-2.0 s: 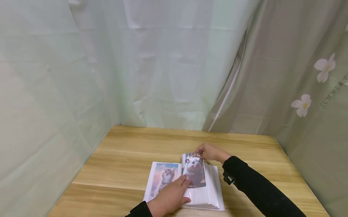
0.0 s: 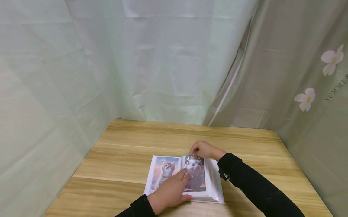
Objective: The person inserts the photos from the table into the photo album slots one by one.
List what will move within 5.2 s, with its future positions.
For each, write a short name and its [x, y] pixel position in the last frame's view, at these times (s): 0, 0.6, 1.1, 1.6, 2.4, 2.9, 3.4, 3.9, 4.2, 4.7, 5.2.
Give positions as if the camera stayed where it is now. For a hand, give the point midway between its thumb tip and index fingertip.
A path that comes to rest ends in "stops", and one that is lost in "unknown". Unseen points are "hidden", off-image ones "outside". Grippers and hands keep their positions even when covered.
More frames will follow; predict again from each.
right hand: [186, 155] [186, 157] [190, 155] [199, 154] [202, 164] [202, 166] stops

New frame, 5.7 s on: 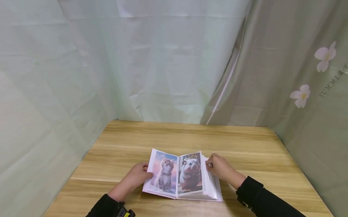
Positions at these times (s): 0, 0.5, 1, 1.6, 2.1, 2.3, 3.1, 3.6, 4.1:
white photo album: [182, 176] [191, 176] [196, 175] [197, 175] [198, 176] stops
left hand: [146, 171] [166, 167] [184, 174] [192, 182] [192, 184] [192, 184] [190, 183] [180, 174] [180, 173]

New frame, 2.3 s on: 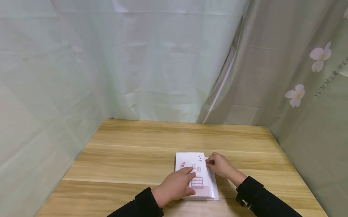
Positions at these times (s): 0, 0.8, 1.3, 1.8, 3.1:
left hand: [189, 184] [187, 183] [177, 173] [177, 173] [174, 169]

